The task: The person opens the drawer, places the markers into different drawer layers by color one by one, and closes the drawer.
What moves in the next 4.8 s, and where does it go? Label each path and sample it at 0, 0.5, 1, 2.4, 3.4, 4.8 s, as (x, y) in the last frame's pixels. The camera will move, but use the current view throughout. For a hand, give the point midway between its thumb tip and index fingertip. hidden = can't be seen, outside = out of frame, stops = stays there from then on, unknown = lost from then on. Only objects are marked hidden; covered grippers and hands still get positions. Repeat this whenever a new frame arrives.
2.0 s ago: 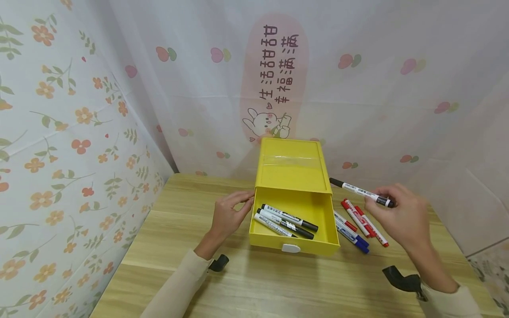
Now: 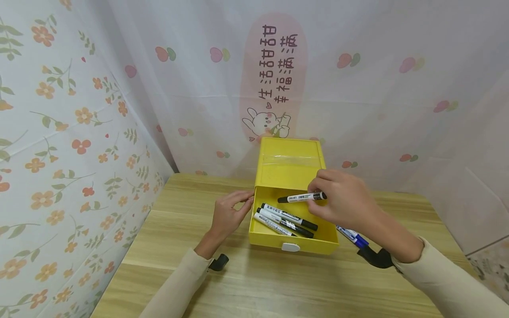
black-capped white marker: (302, 197) (294, 201) (291, 207) (285, 212) (286, 207) (286, 207)
right hand: (313, 199) (307, 203) (311, 210) (307, 213) (314, 219) (301, 256)

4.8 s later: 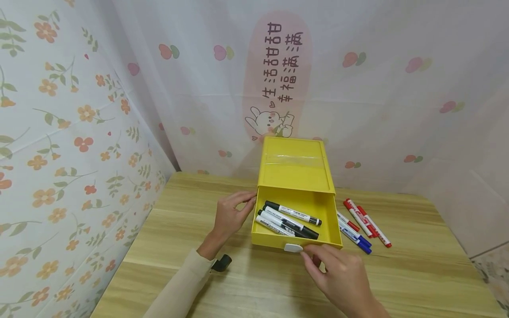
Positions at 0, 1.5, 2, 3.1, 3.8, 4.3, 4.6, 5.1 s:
yellow drawer with white handle: (296, 223) (296, 212) (296, 205) (295, 198) stops
right hand: (305, 257) (303, 233) (304, 220) (304, 204) (305, 206) (301, 220) (299, 221) (296, 221)

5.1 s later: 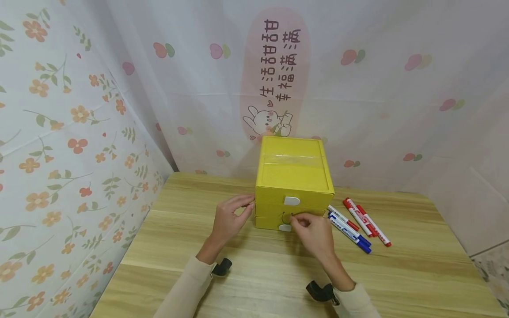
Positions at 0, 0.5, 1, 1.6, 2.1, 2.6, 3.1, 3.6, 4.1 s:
yellow drawer with black loop handle: (289, 213) (290, 217) (290, 221) (290, 227) stops
right hand: (295, 221) (295, 225) (296, 236) (296, 252) (311, 241) (329, 221) stops

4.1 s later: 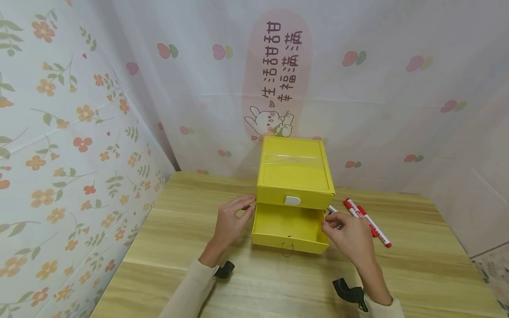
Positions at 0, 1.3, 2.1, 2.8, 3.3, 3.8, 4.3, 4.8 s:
right hand: (329, 223) (329, 233) (331, 208) (329, 223) (346, 215) (356, 226) (361, 233) (361, 236)

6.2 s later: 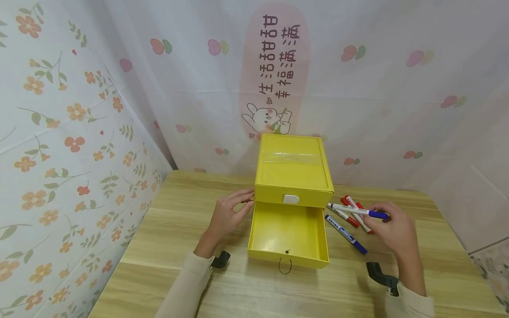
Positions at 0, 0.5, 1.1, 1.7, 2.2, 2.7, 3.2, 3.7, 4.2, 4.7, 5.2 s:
blue-capped white marker: (359, 211) (362, 209) (338, 217) (313, 224) (303, 228) (289, 230) (282, 232) (281, 232) (274, 243) stops
right hand: (371, 216) (375, 215) (347, 221) (321, 226) (311, 230) (302, 237) (294, 241) (292, 242) (291, 241) (319, 223) (348, 216)

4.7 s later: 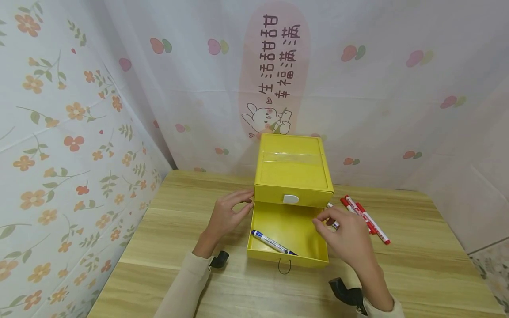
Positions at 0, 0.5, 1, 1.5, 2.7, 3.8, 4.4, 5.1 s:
blue-capped white marker: (345, 234) (345, 234) (345, 234) (345, 234) (345, 232) (351, 211) (352, 214) (336, 220)
right hand: (319, 224) (348, 216) (347, 227) (348, 233) (349, 234) (357, 214) (359, 217) (345, 225)

